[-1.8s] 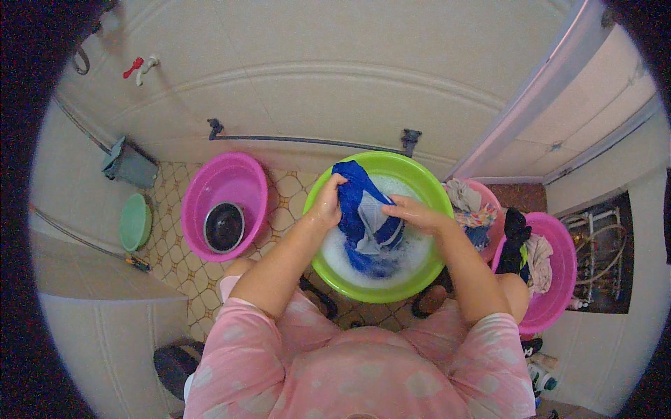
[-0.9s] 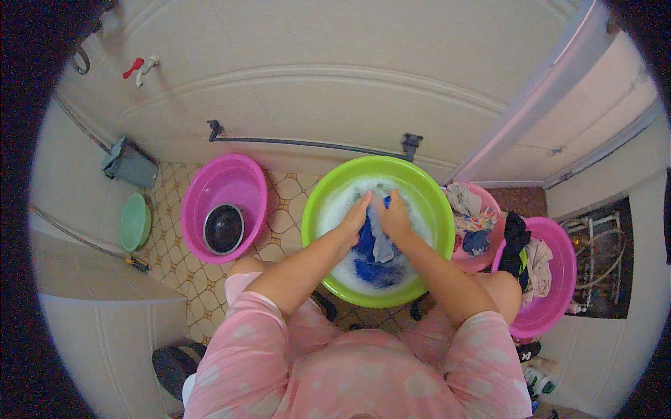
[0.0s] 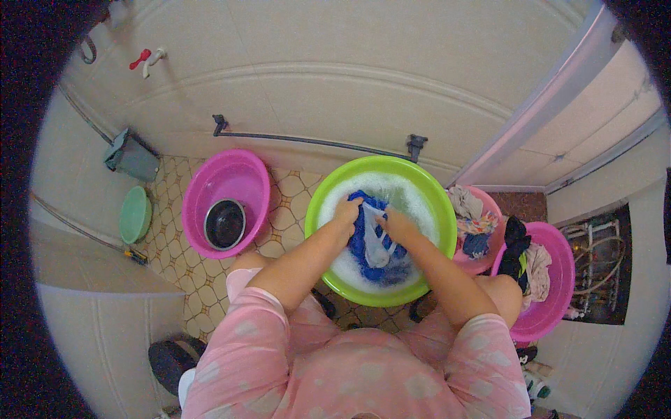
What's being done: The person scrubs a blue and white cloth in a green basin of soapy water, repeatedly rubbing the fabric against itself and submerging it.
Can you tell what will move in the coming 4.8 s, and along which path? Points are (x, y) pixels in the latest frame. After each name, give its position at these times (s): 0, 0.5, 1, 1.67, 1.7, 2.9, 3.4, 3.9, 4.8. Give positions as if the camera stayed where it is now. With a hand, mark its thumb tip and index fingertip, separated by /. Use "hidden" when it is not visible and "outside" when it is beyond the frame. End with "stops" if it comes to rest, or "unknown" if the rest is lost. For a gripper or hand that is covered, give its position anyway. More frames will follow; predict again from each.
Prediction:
blue and white cloth: (375, 237) (365, 244) (381, 232) (383, 231) (382, 231) (387, 233) (375, 244) (369, 259) (383, 233)
left hand: (363, 201)/(362, 199) (364, 186)/(381, 195) (366, 184)/(379, 189) (373, 215)/(372, 194) (374, 216)/(371, 197) (376, 200)/(368, 192) (374, 188)/(381, 197) (383, 200)/(389, 209) (373, 184)/(379, 190)
right hand: (384, 220)/(394, 210) (362, 219)/(367, 216) (399, 191)/(397, 188) (398, 211)/(406, 200) (396, 214)/(404, 202) (393, 203)/(399, 201) (374, 206)/(379, 201) (370, 213)/(374, 208) (396, 194)/(402, 195)

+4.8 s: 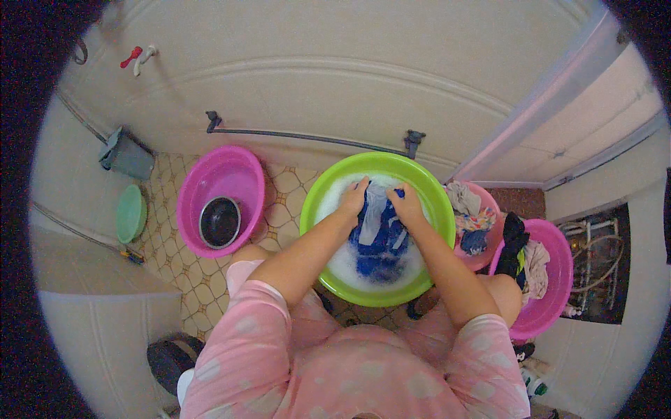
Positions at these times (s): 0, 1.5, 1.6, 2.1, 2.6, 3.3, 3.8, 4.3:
blue and white cloth: (380, 230) (374, 254) (374, 254) (373, 254) (373, 254) (384, 237) (378, 239) (367, 249)
left hand: (368, 180)/(375, 186) (380, 190)/(390, 193) (379, 190)/(390, 194) (378, 191)/(389, 195) (378, 191)/(390, 195) (386, 189)/(386, 187) (372, 198)/(378, 192) (371, 183)/(383, 190)
right hand: (392, 191)/(399, 191) (364, 212)/(370, 211) (365, 213)/(370, 212) (363, 212)/(371, 212) (364, 213)/(371, 212) (394, 185)/(398, 186) (388, 207)/(396, 197) (359, 216)/(364, 212)

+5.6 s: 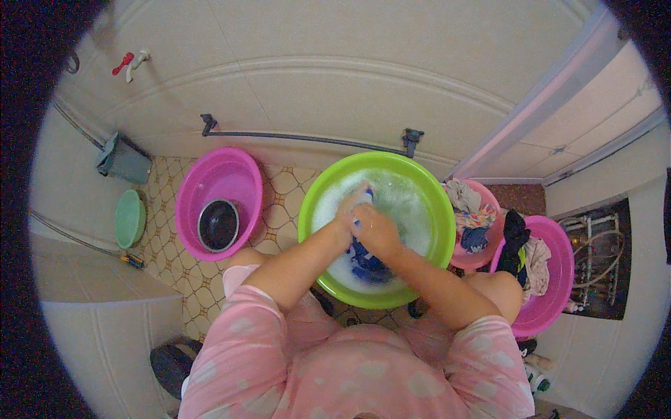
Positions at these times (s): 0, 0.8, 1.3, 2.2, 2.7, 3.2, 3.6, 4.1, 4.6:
blue and white cloth: (364, 252) (373, 238) (363, 254) (360, 231) (379, 217) (358, 227) (367, 216) (370, 233) (380, 227)
left hand: (361, 183)/(376, 193) (359, 194)/(363, 191) (361, 187)/(375, 195) (347, 181)/(363, 173) (357, 209)/(362, 198) (343, 191)/(348, 177) (336, 195)/(340, 184) (359, 215)/(357, 200) (354, 188)/(370, 195)
right hand: (350, 224)/(354, 214) (377, 206)/(388, 201) (352, 222)/(358, 218) (365, 215)/(353, 214) (407, 172)/(395, 169) (363, 233)/(355, 225) (400, 188)/(394, 180) (377, 214)/(383, 207) (344, 232)/(344, 223)

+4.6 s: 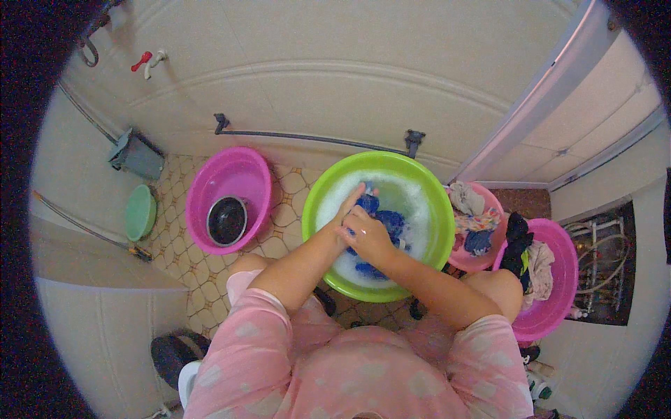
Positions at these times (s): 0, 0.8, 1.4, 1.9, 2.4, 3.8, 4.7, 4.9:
blue and white cloth: (381, 224) (381, 232) (370, 247) (375, 235) (380, 228) (386, 227) (361, 218) (376, 212)
left hand: (357, 187)/(373, 194) (363, 210)/(366, 205) (361, 192)/(373, 201) (354, 196)/(357, 198) (354, 189)/(369, 194) (355, 186)/(371, 191) (317, 159)/(329, 166) (328, 175)/(335, 164)
right hand: (345, 227)/(346, 219) (386, 208)/(390, 196) (351, 224)/(356, 216) (376, 213)/(383, 203) (354, 218)/(357, 205) (351, 217)/(357, 212) (380, 237)/(378, 225) (391, 205)/(392, 191)

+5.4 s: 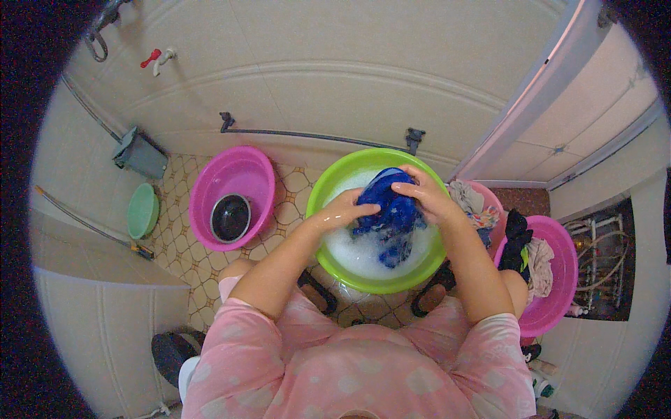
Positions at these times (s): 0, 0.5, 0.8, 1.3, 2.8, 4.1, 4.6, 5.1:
blue and white cloth: (390, 209) (360, 214) (380, 210) (373, 217) (372, 225) (372, 227) (382, 222) (385, 229)
left hand: (380, 209)/(382, 196) (347, 174)/(356, 166) (350, 186)/(349, 182) (365, 205)/(362, 190) (355, 172)/(363, 182) (373, 180)/(383, 187) (375, 185)/(376, 186) (374, 192)/(381, 196)
right hand: (396, 188)/(391, 176) (376, 235)/(368, 227) (397, 198)/(393, 186) (378, 217)/(386, 207) (380, 232)/(376, 233) (355, 222)/(364, 219) (393, 197)/(405, 198) (381, 201)/(390, 195)

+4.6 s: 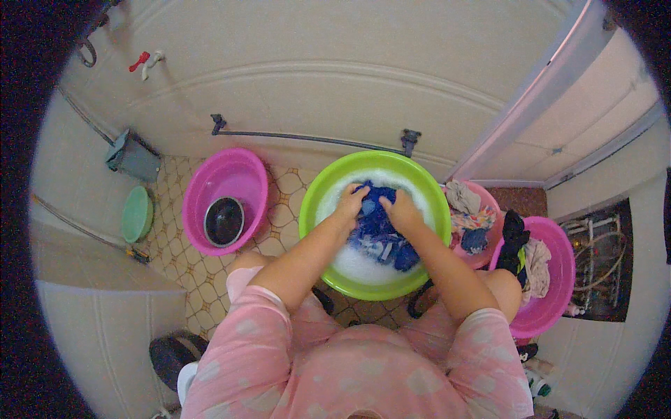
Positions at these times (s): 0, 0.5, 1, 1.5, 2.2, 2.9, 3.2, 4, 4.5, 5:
blue and white cloth: (374, 224) (377, 231) (373, 241) (367, 232) (374, 228) (372, 231) (372, 231) (382, 211) (357, 198) (376, 215)
left hand: (366, 187)/(367, 188) (365, 194)/(372, 197) (369, 184)/(382, 195) (355, 198)/(358, 186) (365, 184)/(374, 191) (353, 195)/(356, 185) (362, 188)/(375, 190) (383, 198)/(378, 191) (341, 185)/(359, 175) (347, 230)/(349, 200)
right hand: (385, 199)/(397, 199) (372, 204)/(381, 197) (370, 210)/(371, 207) (376, 218)/(382, 205) (349, 225)/(356, 223) (373, 218)/(379, 208) (366, 205)/(373, 198) (396, 176)/(395, 175) (380, 235)/(376, 222) (399, 210)/(392, 189)

